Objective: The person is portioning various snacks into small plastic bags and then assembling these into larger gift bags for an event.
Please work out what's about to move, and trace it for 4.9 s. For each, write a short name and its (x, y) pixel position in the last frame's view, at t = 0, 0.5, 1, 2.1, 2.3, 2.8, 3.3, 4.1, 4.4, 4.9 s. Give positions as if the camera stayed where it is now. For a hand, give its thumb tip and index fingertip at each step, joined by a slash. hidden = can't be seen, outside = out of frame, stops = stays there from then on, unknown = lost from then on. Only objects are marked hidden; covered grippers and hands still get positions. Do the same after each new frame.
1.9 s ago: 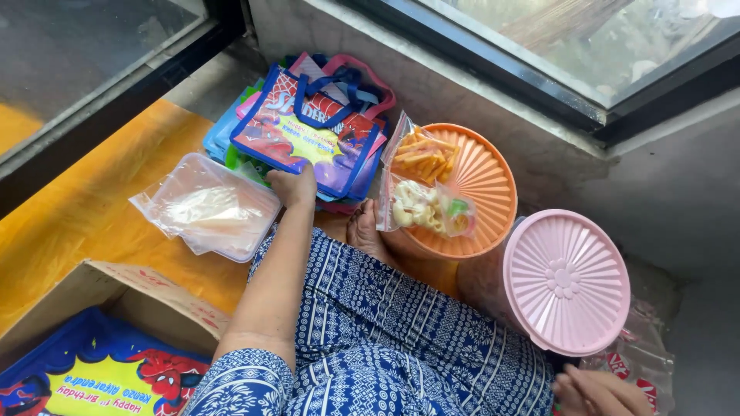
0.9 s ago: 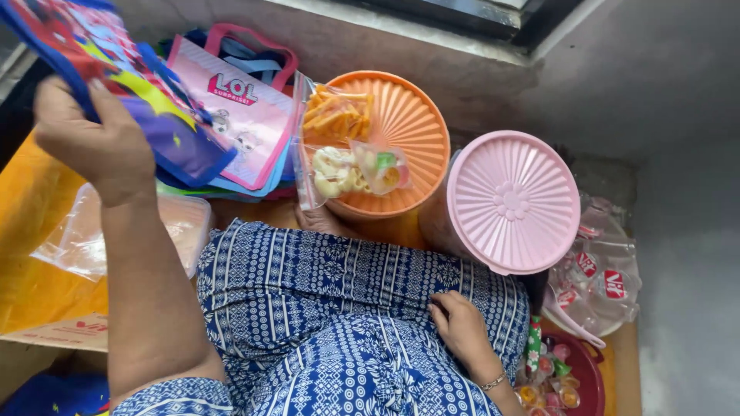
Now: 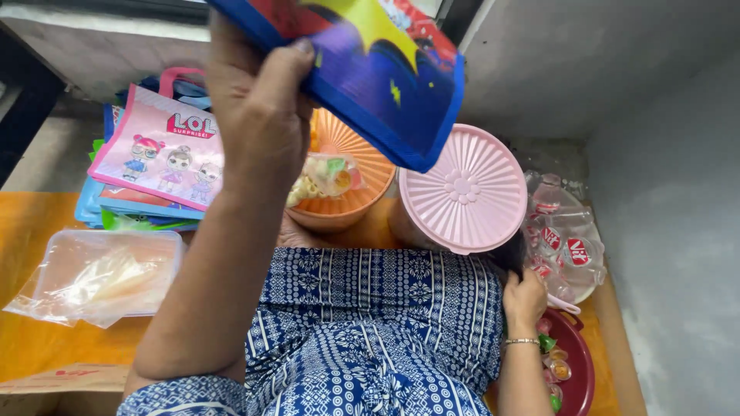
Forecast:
blue Spider-Man gift bag: (364, 64) (400, 177) (403, 188) (441, 173) (441, 176) (459, 152) (458, 190) (432, 186) (449, 182) (446, 178)
dark feather duster: (509, 252) (572, 184) (498, 183) (458, 203) (479, 206) (579, 208) (432, 204) (523, 183) (407, 196) (421, 187)
left hand: (310, 46)/outside (399, 200)/(390, 176) (382, 224)/(378, 204) (430, 256)/(435, 205) (415, 240)/(437, 209) (469, 176)/(455, 179) (385, 183)/(381, 177) (387, 195)/(359, 161) (381, 204)/(361, 167) (384, 192)/(351, 165)
right hand: (514, 273)/(519, 275) (539, 282)/(535, 282) (543, 264)/(539, 250) (496, 293)/(497, 269) (513, 301)/(516, 280) (576, 318)/(575, 307) (482, 302)/(484, 273) (543, 262)/(547, 241) (473, 280)/(464, 250) (479, 276)/(475, 245)

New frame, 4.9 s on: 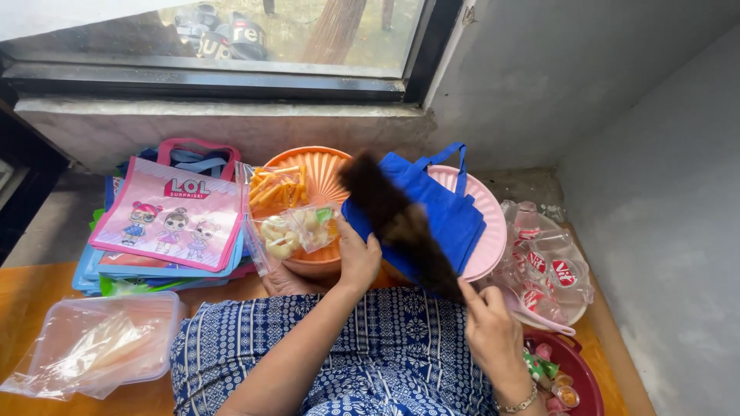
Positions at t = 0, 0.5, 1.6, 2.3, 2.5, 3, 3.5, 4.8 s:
dark feather duster: (402, 225) (399, 243) (476, 234) (514, 234) (427, 249) (436, 251) (439, 255) (520, 233)
left hand: (369, 234)/(337, 211) (365, 239)/(359, 229) (368, 240)/(362, 232) (386, 230)/(367, 203) (378, 234)/(369, 213) (367, 222)/(367, 207) (385, 222)/(380, 221) (368, 242)/(374, 240)
right hand: (469, 306)/(460, 276) (470, 320)/(460, 290) (515, 320)/(522, 295) (536, 324)/(541, 304) (492, 333)/(486, 307) (495, 340)/(492, 313) (499, 341)/(496, 314) (532, 319)/(537, 302)

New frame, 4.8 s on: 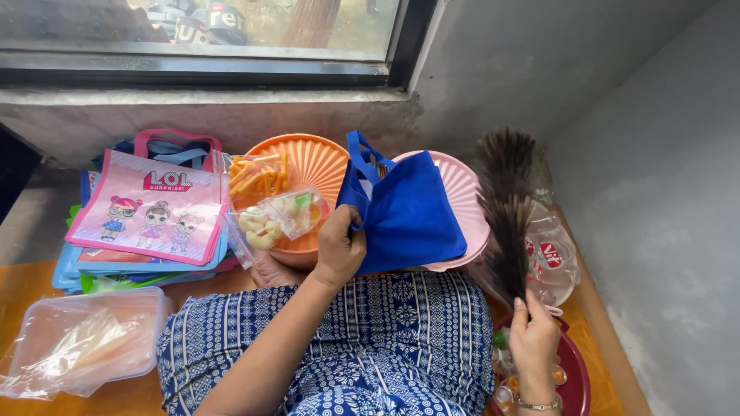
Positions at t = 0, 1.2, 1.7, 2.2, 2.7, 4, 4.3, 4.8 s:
blue Spider-Man gift bag: (402, 213) (409, 216) (408, 221) (390, 239) (407, 250) (347, 325) (356, 326) (339, 320)
dark feather duster: (506, 217) (474, 273) stops
left hand: (352, 230)/(358, 228) (356, 245)/(349, 262) (372, 260)/(355, 279) (385, 293)/(357, 303) (369, 275)/(345, 259) (304, 268)/(301, 273) (333, 282)/(330, 294) (310, 254)/(317, 263)
right hand: (519, 302)/(524, 285) (491, 301)/(487, 290) (494, 264)/(485, 267) (417, 207)/(421, 223) (477, 242)/(485, 256) (474, 262)/(469, 256) (428, 202)/(429, 206) (358, 286)/(364, 219)

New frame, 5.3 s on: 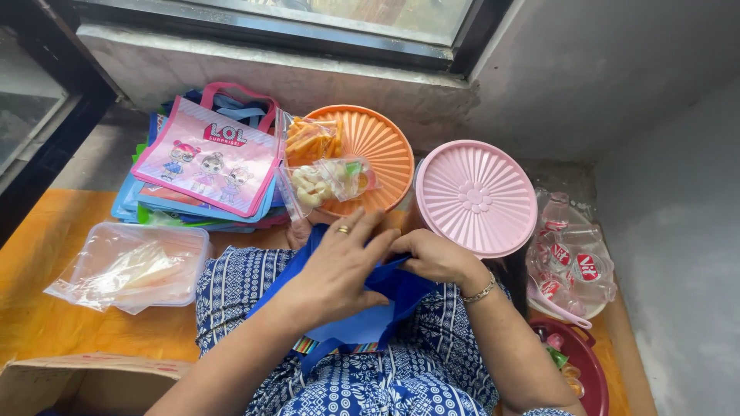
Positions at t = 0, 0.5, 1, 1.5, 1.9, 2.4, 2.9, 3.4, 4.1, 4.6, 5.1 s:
blue Spider-Man gift bag: (353, 298) (342, 285) (367, 277) (376, 285) (371, 281) (397, 293) (405, 286) (394, 273) (379, 280) (379, 274) (386, 275)
small clear bag of jelly cups: (347, 177) (347, 177) (347, 177) (347, 177) (347, 177) (347, 177) (347, 177) (347, 177) (337, 178) (354, 176) (408, 260)
left hand: (381, 305)/(394, 235) (347, 228)/(349, 231) (339, 221)/(347, 222) (366, 223)/(353, 232) (351, 224)/(345, 230) (343, 227)/(353, 220) (361, 238)/(369, 235) (338, 236)/(354, 224) (337, 243)/(353, 225) (335, 243)/(355, 225) (338, 242)/(359, 225)
right hand: (394, 264)/(378, 263) (367, 375)/(342, 312) (438, 312)/(430, 314) (467, 292)/(445, 278) (426, 325)/(422, 317) (432, 360)/(435, 346) (365, 307)/(360, 290) (353, 302)/(357, 288) (322, 210)/(338, 157) (359, 173)/(356, 171) (423, 240)/(413, 242)

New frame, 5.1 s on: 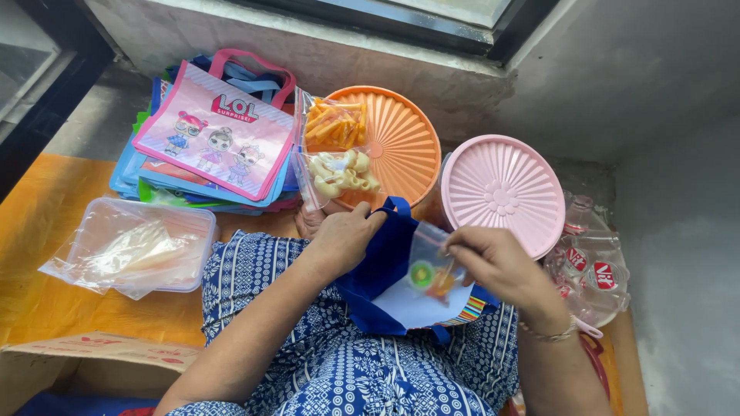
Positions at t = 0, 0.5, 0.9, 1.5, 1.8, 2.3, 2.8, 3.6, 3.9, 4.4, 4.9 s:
small clear bag of jelly cups: (435, 268) (402, 256) (393, 258) stops
small clear bag of white puffed snacks: (336, 174) (336, 174) (336, 174) (320, 167) (408, 174) (385, 297) (397, 295) (392, 300) stops
small clear bag of orange snack sticks: (333, 125) (333, 125) (333, 125) (333, 125) (333, 125) (333, 125) (333, 125) (349, 90) (420, 242) (384, 268) (372, 261)
left hand: (356, 238)/(379, 222) (358, 244)/(380, 229) (367, 249)/(383, 231) (364, 251)/(365, 253) (366, 250)/(373, 237) (375, 245)/(389, 231) (371, 248)/(388, 230) (367, 253)/(378, 235) (369, 246)/(380, 228) (390, 255)/(384, 235) (359, 257)/(356, 243)
right hand: (453, 248)/(441, 249) (419, 258)/(418, 256) (418, 259)/(430, 242) (306, 189)/(333, 156) (417, 184)/(410, 161) (396, 297)/(377, 292) (411, 297)/(415, 296) (339, 113)/(351, 92) (423, 270)/(411, 248) (379, 264)/(391, 258) (380, 288)/(384, 266)

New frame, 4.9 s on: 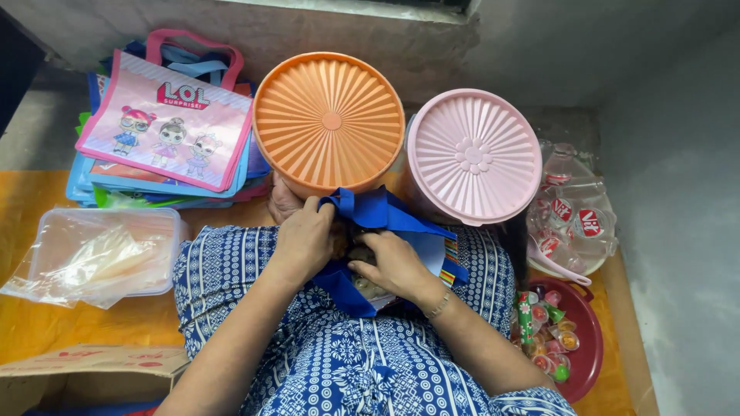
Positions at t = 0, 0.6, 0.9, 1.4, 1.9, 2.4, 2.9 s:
sealed clear Vit water cup: (591, 223) (591, 223) (591, 223) (585, 216) (647, 224) (454, 250) (363, 279)
left hand: (330, 235)/(326, 221) (319, 250)/(319, 229) (319, 243)/(320, 224) (324, 249)/(323, 226) (326, 242)/(320, 230) (334, 275)/(318, 222) (311, 277)/(325, 224)
right hand: (353, 264)/(356, 241) (567, 245)/(573, 244) (587, 228)/(613, 226) (577, 224)/(595, 214) (663, 238)/(659, 241) (478, 249)/(443, 227) (368, 294)/(362, 255)

